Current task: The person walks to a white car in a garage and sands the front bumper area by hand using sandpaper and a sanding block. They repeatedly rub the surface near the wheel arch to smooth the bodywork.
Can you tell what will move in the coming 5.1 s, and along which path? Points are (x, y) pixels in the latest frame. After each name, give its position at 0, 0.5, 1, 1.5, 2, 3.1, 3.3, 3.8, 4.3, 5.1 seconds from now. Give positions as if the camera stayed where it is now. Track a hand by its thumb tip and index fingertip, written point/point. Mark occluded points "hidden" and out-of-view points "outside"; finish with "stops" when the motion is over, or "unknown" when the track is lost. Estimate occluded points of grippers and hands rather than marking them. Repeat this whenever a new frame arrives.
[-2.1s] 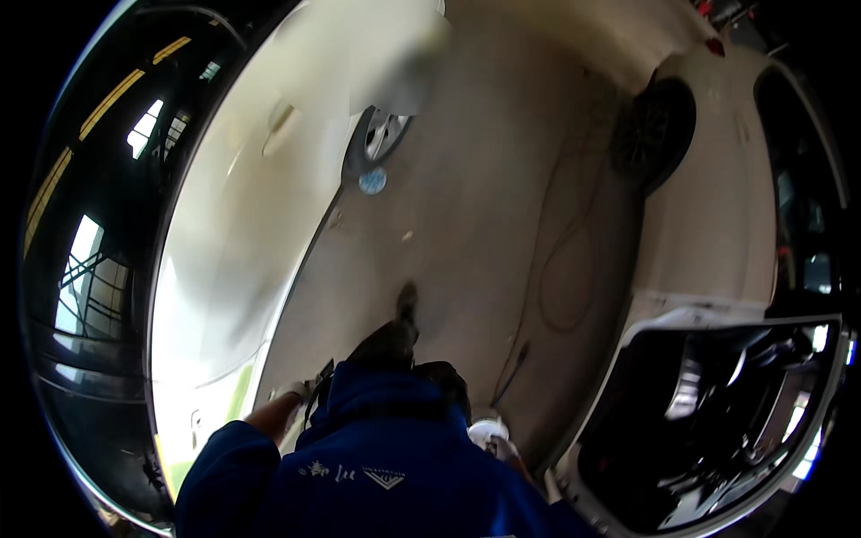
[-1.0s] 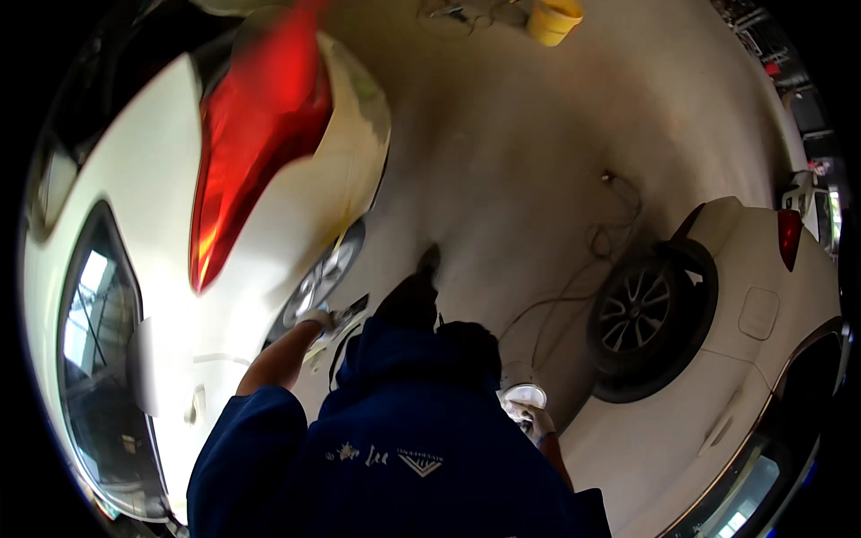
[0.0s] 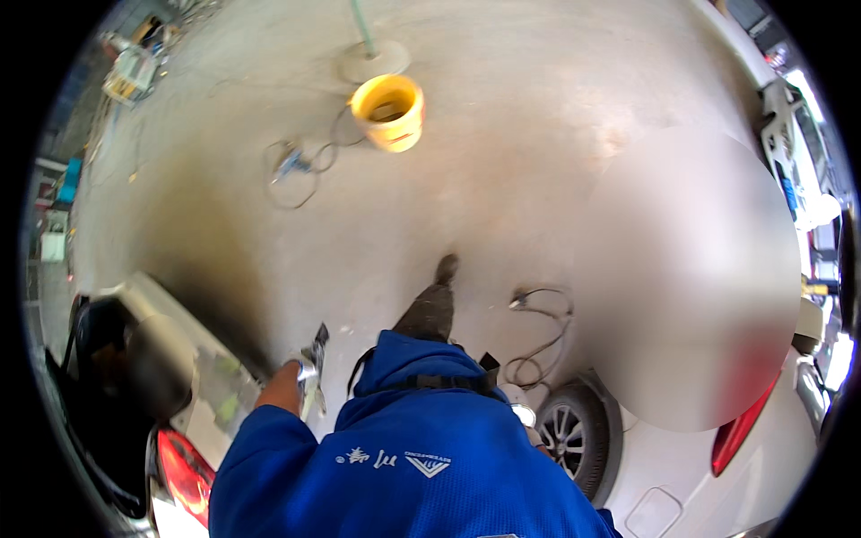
white metal can of body filler: (519, 408) (606, 311) (668, 249) (710, 247) (748, 264) (779, 311) (782, 318) (790, 321) (796, 319) (806, 300)
bunch of putty scrapers and spreaders: (315, 363) (525, 93) (562, 111) (725, 138) (732, 160) (781, 236) (785, 243) (801, 265) (797, 262) (807, 253)
left hand: (317, 368)/(317, 359) (527, 96)/(506, 83) (565, 114)/(551, 105) (724, 134)/(719, 128) (735, 162)/(729, 152) (784, 234)/(780, 230) (787, 245)/(784, 239) (802, 265)/(800, 261) (799, 263)/(796, 258) (808, 254)/(806, 249)
right hand: (513, 424)/(513, 424) (578, 329)/(575, 332) (642, 267)/(634, 279) (693, 251)/(686, 259) (738, 264)/(734, 268) (773, 308)/(771, 311) (778, 317)/(777, 319) (786, 325)/(784, 326) (792, 321)/(790, 324) (801, 304)/(800, 306)

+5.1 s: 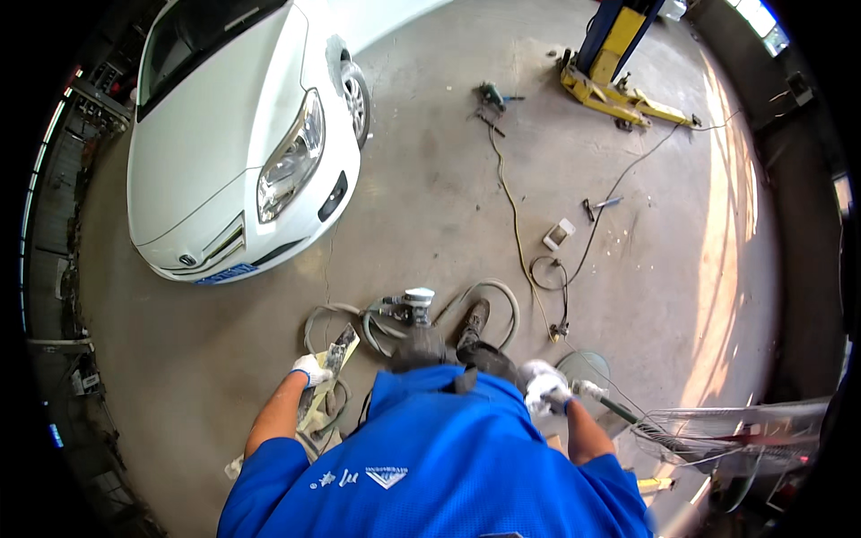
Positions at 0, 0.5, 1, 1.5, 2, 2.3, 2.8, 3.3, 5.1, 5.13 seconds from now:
white metal can of body filler: (542, 383) (545, 223) (484, 77) (435, 75) (417, 101) stops
bunch of putty scrapers and spreaders: (332, 366) (364, 276) (356, 175) (370, 126) (411, 112) (418, 119) (404, 129) (395, 120) (392, 131) (392, 130)
wide yellowish filler spreader: hidden hidden hidden hidden hidden (405, 102) (387, 119) (367, 117) (373, 118) (374, 119)
folded blue perforated sandpaper: hidden hidden hidden hidden hidden hidden hidden (394, 124) (368, 135) (367, 135)
left hand: (332, 374)/(317, 367) (360, 276)/(349, 276) (354, 165)/(346, 178) (370, 107)/(374, 114) (401, 90)/(401, 95) (407, 97)/(407, 103) (393, 112)/(393, 120) (384, 113)/(384, 117) (369, 131)/(372, 131) (370, 128)/(373, 129)
right hand: (537, 397)/(541, 398) (557, 233)/(559, 231) (500, 90)/(506, 92) (447, 85)/(445, 81) (426, 108)/(427, 105) (411, 87)/(413, 85) (392, 109)/(394, 117) (377, 110)/(375, 110) (382, 109)/(382, 112) (383, 110)/(382, 112)

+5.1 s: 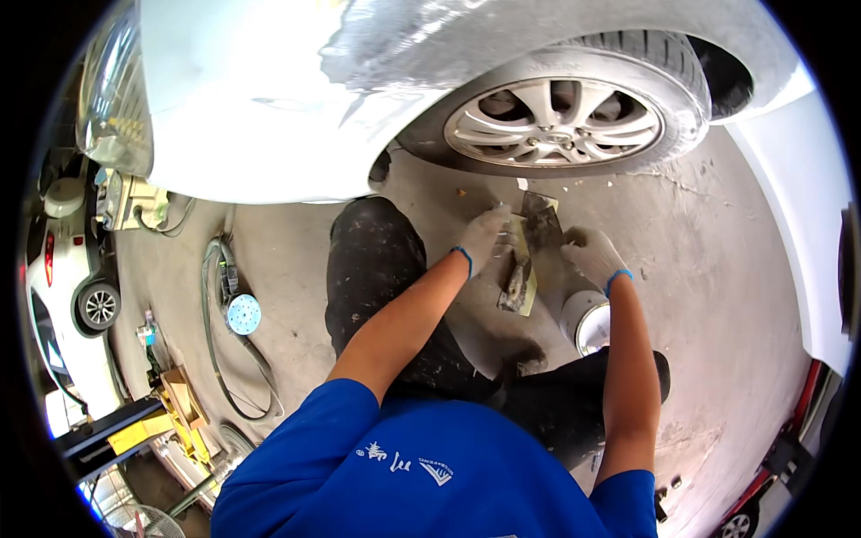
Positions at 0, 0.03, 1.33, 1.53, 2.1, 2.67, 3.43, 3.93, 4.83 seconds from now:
bunch of putty scrapers and spreaders: (517, 269) (515, 272) (499, 280) stops
wide yellowish filler spreader: (542, 222) (539, 225) (483, 259) (469, 224) (460, 130) (466, 128) (447, 113) (453, 111) (464, 237)
folded blue perforated sandpaper: (499, 209) (498, 208) (482, 245) stops
left hand: (507, 213)/(513, 219) (513, 216)/(518, 222) (393, 176)/(407, 167) (393, 174)/(414, 168) (443, 147)/(478, 117) (413, 150)/(467, 110) (400, 167)/(475, 111) (400, 161)/(477, 107) (460, 178)/(481, 162)
right hand: (565, 249)/(565, 244) (563, 251)/(562, 246) (483, 244)/(476, 199) (472, 218)/(464, 191) (480, 172)/(462, 130) (492, 154)/(455, 111) (487, 163)/(440, 105) (500, 161)/(449, 103) (473, 183)/(474, 154)

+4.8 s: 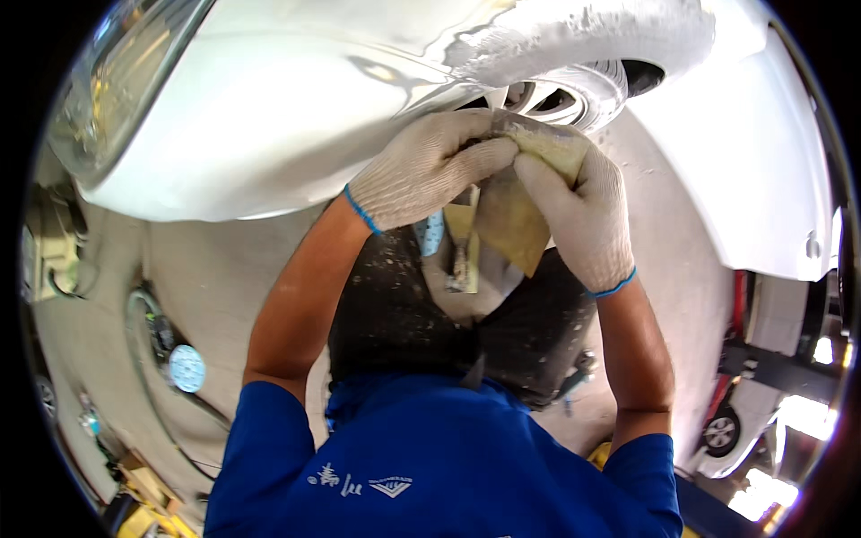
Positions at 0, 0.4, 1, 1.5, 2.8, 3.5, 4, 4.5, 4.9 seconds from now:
wide yellowish filler spreader: (519, 199) (444, 212) (443, 182) (433, 178) (369, 174) (430, 180) (428, 174) (410, 170) (387, 172)
left hand: (506, 154)/(499, 143) (477, 132)/(443, 105) (497, 116)/(452, 99) (501, 116)/(456, 100) (436, 99)/(407, 84) (493, 118)/(448, 94) (508, 123)/(450, 92) (494, 115)/(451, 94) (468, 109)/(432, 90)
right hand: (531, 156)/(519, 135) (515, 131)/(489, 124) (508, 115)/(494, 99) (498, 113)/(483, 101) (473, 97)/(448, 94) (510, 111)/(490, 106) (507, 106)/(486, 98) (493, 103)/(473, 93) (476, 100)/(456, 95)

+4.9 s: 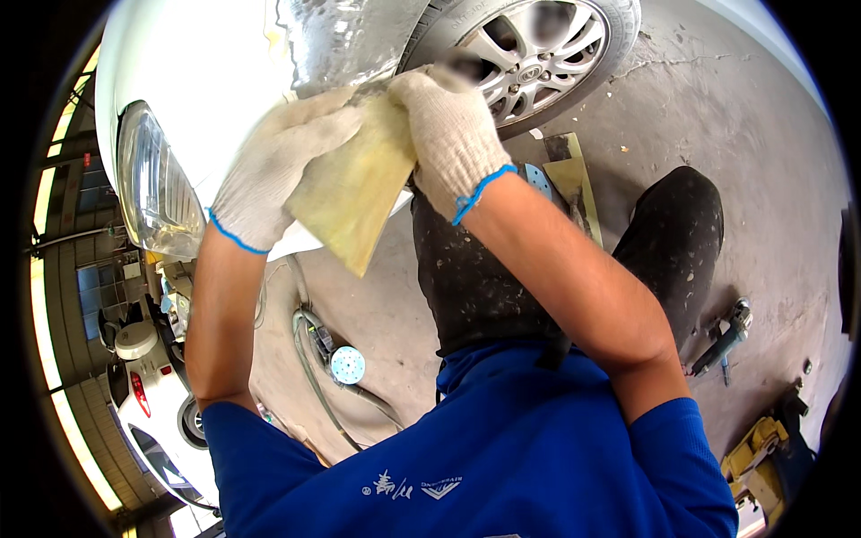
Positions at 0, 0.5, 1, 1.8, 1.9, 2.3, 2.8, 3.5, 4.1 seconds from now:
wide yellowish filler spreader: (355, 182) (336, 208) (365, 195) (475, 137) (439, 165) (411, 172) (424, 163) (497, 126) (445, 186)
left hand: (350, 115)/(364, 101) (317, 136)/(327, 113) (320, 146)/(331, 125) (331, 144)/(346, 139) (331, 142)/(345, 137) (329, 142)/(344, 131) (331, 140)/(344, 132) (329, 141)/(344, 133) (387, 136)/(388, 147)
right hand: (394, 87)/(385, 91) (381, 104)/(370, 117) (380, 97)/(373, 102) (471, 52)/(462, 60) (433, 64)/(429, 72) (395, 79)/(393, 87) (399, 72)/(399, 76) (476, 50)/(471, 56) (429, 89)/(428, 95)

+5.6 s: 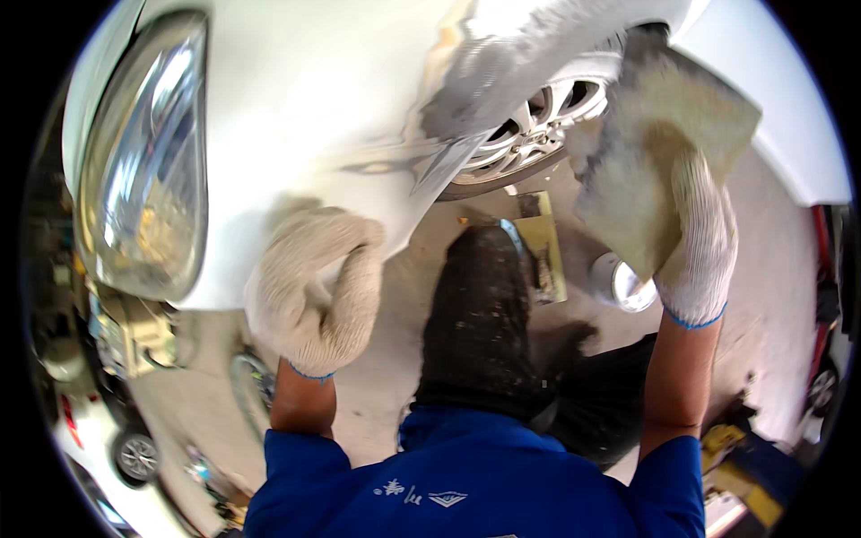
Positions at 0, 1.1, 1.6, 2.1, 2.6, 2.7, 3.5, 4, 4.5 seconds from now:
wide yellowish filler spreader: (654, 148) (621, 131) (566, 122) (557, 106) (591, 126) (578, 132) (556, 158) (500, 160) (570, 140)
left hand: (368, 244)/(363, 226) (387, 146)/(394, 73) (465, 144)/(423, 18) (455, 136)/(389, 24) (469, 146)/(478, 117) (462, 183)/(481, 178) (473, 248)/(475, 227) (472, 261)/(471, 239) (482, 248)/(486, 232)
right hand: (634, 209)/(661, 127) (651, 124)/(636, 103) (603, 111)/(589, 93) (585, 111)/(565, 92) (605, 122)/(588, 94) (594, 125)/(569, 93) (549, 141)/(550, 98) (486, 130)/(497, 91) (593, 120)/(576, 83)

